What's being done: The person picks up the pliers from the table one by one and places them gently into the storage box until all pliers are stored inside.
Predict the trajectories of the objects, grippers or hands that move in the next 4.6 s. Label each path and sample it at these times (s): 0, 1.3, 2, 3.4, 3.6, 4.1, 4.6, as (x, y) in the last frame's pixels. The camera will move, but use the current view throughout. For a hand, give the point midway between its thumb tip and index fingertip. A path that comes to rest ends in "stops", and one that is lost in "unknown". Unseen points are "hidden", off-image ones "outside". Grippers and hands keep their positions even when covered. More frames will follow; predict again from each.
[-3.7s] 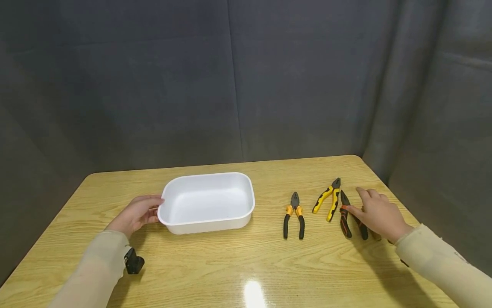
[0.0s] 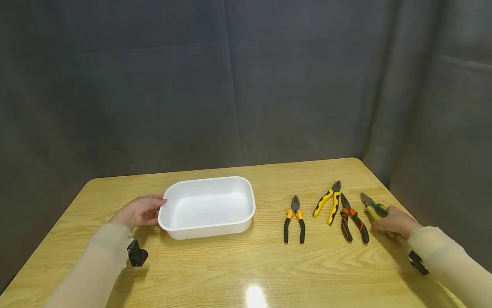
green and yellow combination pliers: (377, 211) (375, 203) (365, 195) (333, 190) (325, 189) (310, 190) (292, 189)
right hand: (373, 218) (367, 202) (357, 197) (326, 191) (321, 191) (306, 191) (289, 192)

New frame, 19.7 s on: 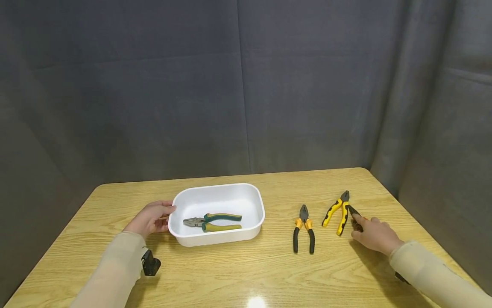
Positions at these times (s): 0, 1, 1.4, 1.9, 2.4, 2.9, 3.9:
red and black needle-nose pliers: (358, 220) (354, 204) (349, 202) (338, 201) (324, 197) (311, 197) (274, 196)
right hand: (350, 219) (346, 207) (341, 204) (331, 203) (318, 201) (305, 200) (274, 202)

